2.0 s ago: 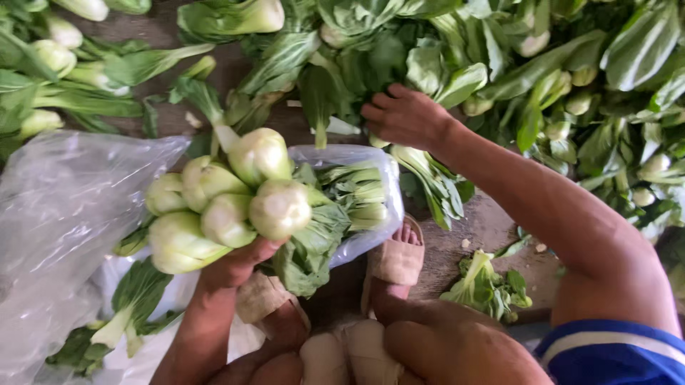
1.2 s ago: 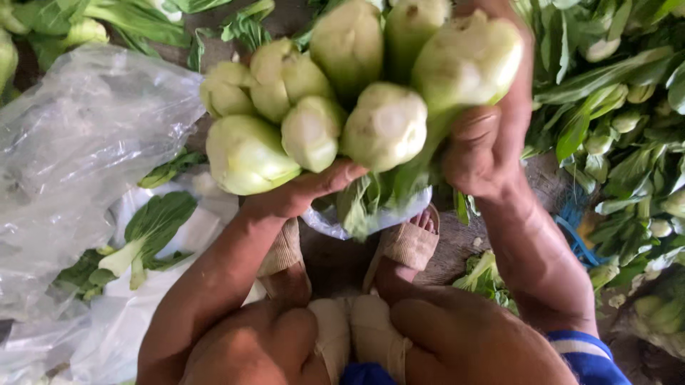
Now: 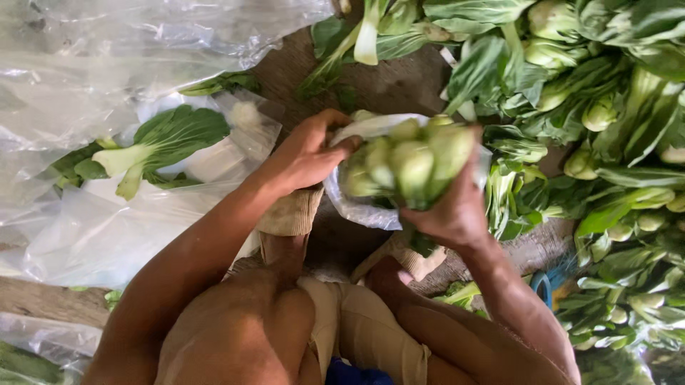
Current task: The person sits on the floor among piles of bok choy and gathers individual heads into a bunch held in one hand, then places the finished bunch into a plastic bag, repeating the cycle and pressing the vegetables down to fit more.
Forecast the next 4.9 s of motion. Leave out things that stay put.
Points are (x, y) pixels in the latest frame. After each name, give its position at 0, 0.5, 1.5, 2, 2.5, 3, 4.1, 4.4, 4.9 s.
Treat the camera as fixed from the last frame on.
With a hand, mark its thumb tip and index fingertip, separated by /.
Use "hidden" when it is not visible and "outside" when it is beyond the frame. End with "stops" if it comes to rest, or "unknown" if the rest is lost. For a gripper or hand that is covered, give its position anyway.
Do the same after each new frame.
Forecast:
bunch of bok choy: (412, 164) (383, 175) (397, 166) (396, 163) (393, 163) (372, 191) (365, 179) (366, 185) (366, 185)
clear plastic bag with rolled rim: (391, 176) (402, 157) (398, 167) (401, 164) (399, 166) (396, 172) (368, 178) (402, 186) (402, 186)
bunch of bok choy: hidden hidden hidden hidden hidden hidden (467, 167) (505, 169) (570, 196)
left hand: (351, 145)/(346, 131) (392, 95)/(398, 94) (322, 198)/(315, 177) (340, 178)/(322, 152) (343, 136)/(338, 115) (363, 124)/(365, 110) (343, 225)/(392, 171) (414, 203)/(442, 168) (509, 196)/(554, 150)
right hand: (400, 203)/(475, 137) (393, 164)/(393, 126) (343, 207)/(334, 196) (366, 170)/(346, 150) (355, 190)/(348, 164) (357, 167)/(363, 139) (453, 192)/(501, 167) (489, 164)/(511, 173) (551, 208)/(641, 175)

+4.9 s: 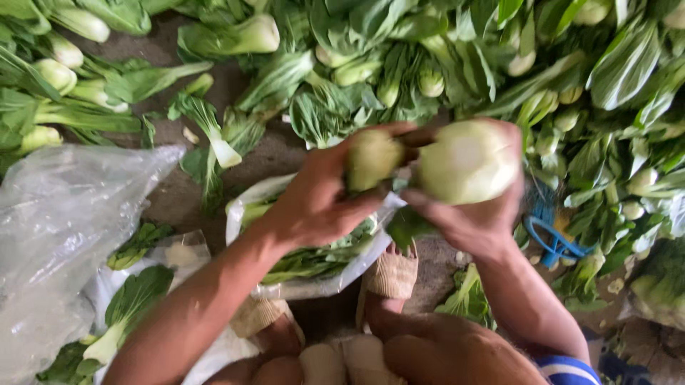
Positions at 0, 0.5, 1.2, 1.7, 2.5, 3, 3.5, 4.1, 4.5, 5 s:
bunch of bok choy: (433, 166) (297, 187) (280, 211) (267, 237) (347, 189) (300, 203) (255, 214) (299, 201) (314, 195) (274, 206)
left hand: (390, 195)/(406, 135) (323, 203)/(320, 150) (255, 253)/(281, 191) (311, 273)/(276, 174) (359, 229)/(309, 148) (310, 235)/(268, 132) (295, 205)/(285, 173) (322, 222)/(294, 165) (319, 223)/(284, 159) (312, 239)/(285, 177)
right hand: (416, 189)/(468, 118) outside (447, 87)/(475, 34) (431, 67)/(462, 10) (374, 200)/(382, 133) (442, 124)/(478, 47) outside (363, 18)/outside (322, 213)/(330, 159) (356, 56)/(334, 24)

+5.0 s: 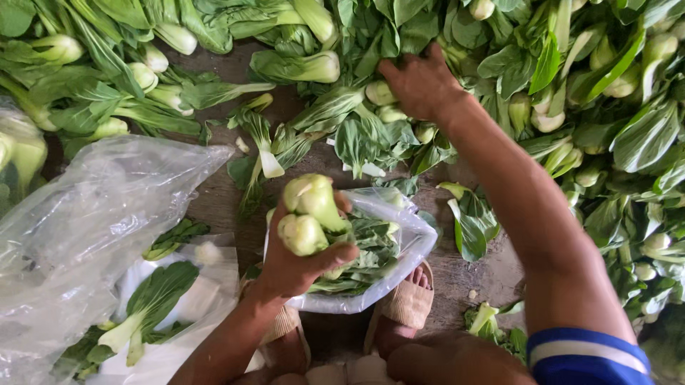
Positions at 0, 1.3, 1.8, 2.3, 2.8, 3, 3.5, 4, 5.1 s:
bunch of bok choy: (316, 217) (303, 214) (290, 225) (288, 225) (300, 227) (257, 213) (233, 237) (242, 244) (287, 246)
left hand: (349, 252)/(328, 191) (307, 212)/(338, 189) (286, 229)/(313, 206) (292, 227)/(313, 200) (324, 234)/(344, 205) (261, 216)/(279, 187) (242, 247)/(261, 212) (249, 283)/(270, 237) (302, 242)/(307, 200)
right hand: (396, 93)/(381, 63) (364, 221)/(338, 166) (433, 112)/(444, 76) (414, 97)/(433, 47) (365, 292)/(348, 166) (316, 189)/(297, 130) (360, 194)/(369, 148) (497, 129)/(476, 123) (528, 140)/(570, 86)

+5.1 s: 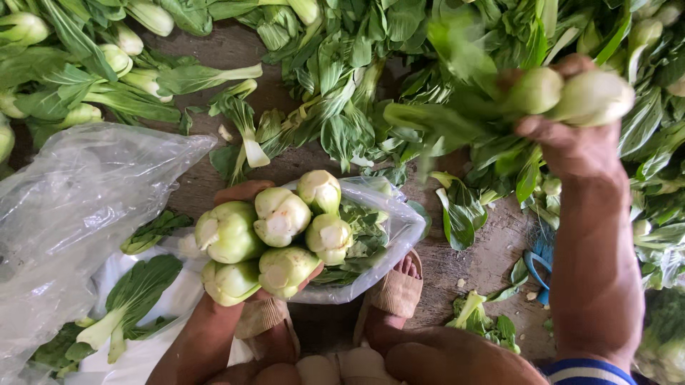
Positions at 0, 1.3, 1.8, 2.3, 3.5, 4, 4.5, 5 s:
clear plastic bag with rolled rim: (348, 241) (348, 241) (348, 241) (346, 231) (364, 214) (351, 223) (362, 221) (365, 221)
bunch of bok choy: (273, 237) (335, 190) (283, 222) (370, 238) (354, 209) (348, 209) (358, 208) (368, 218)
left hand: (289, 232)/(293, 190) (365, 256)/(364, 204) (298, 280)/(300, 217) (353, 274)/(355, 238) (422, 250)/(418, 202) (381, 243)/(408, 222) (395, 247)/(400, 237) (398, 218)/(401, 198)
right hand: (515, 125)/(557, 70) (389, 221)/(404, 141) (379, 212)/(393, 158) (398, 198)/(401, 201) (409, 198)/(426, 188) (423, 243)/(417, 255) (437, 231)/(437, 248) (434, 233)/(445, 246)

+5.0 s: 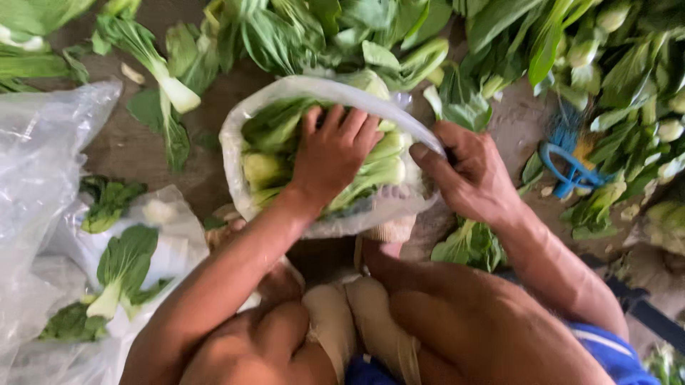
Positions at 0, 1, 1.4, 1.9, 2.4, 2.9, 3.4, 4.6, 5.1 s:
clear plastic bag with rolled rim: (330, 157) (331, 149) (336, 154) (290, 192) (277, 186) stops
bunch of bok choy: (337, 150) (346, 142) (340, 149) (311, 188) (311, 188) (311, 188) (311, 188) hidden hidden
bunch of bok choy: hidden hidden hidden hidden (356, 132) (186, 189) (251, 184) (277, 161) (267, 199)
left hand: (380, 139)/(379, 114) (367, 115)/(362, 105) (389, 188)/(384, 130) (191, 218)/(174, 197) (369, 143)/(345, 30) (238, 169)/(232, 167) (305, 171)/(294, 157) (281, 201)/(288, 118) (308, 257)/(289, 162)
right hand: (420, 152)/(435, 163) (409, 109)/(423, 101) (426, 130)/(438, 113) (412, 166)/(405, 145) (409, 123)/(396, 86) (436, 149)/(441, 124) (418, 107)/(427, 75) (525, 87)/(538, 80) (580, 40)/(630, 11)

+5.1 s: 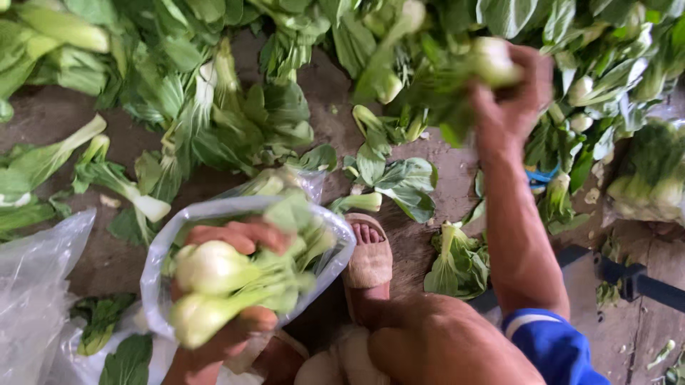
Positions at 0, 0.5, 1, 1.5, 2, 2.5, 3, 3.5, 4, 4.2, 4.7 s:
bunch of bok choy: (230, 280) (304, 223) (249, 235) (243, 253) (255, 241) (284, 241) (241, 253) (211, 271) (269, 257) (282, 237) (248, 242)
left hand: (275, 323)/(246, 242) (338, 253)/(273, 194) (289, 239)/(215, 196) (299, 260)/(256, 210) (307, 258)/(268, 200) (331, 263)/(263, 188) (281, 250)/(219, 188) (264, 263)/(209, 209) (308, 247)/(268, 200) (310, 242)/(279, 197) (292, 257)/(285, 227)
right hand: (473, 78)/(499, 50) (337, 210)/(335, 168) (349, 217)/(343, 132) (341, 125)/(350, 85) (425, 138)/(414, 129) (324, 237)/(323, 212) (323, 245)/(306, 232) (462, 97)/(458, 69) (378, 191)/(383, 139) (337, 237)/(297, 169) (310, 287)/(296, 143)

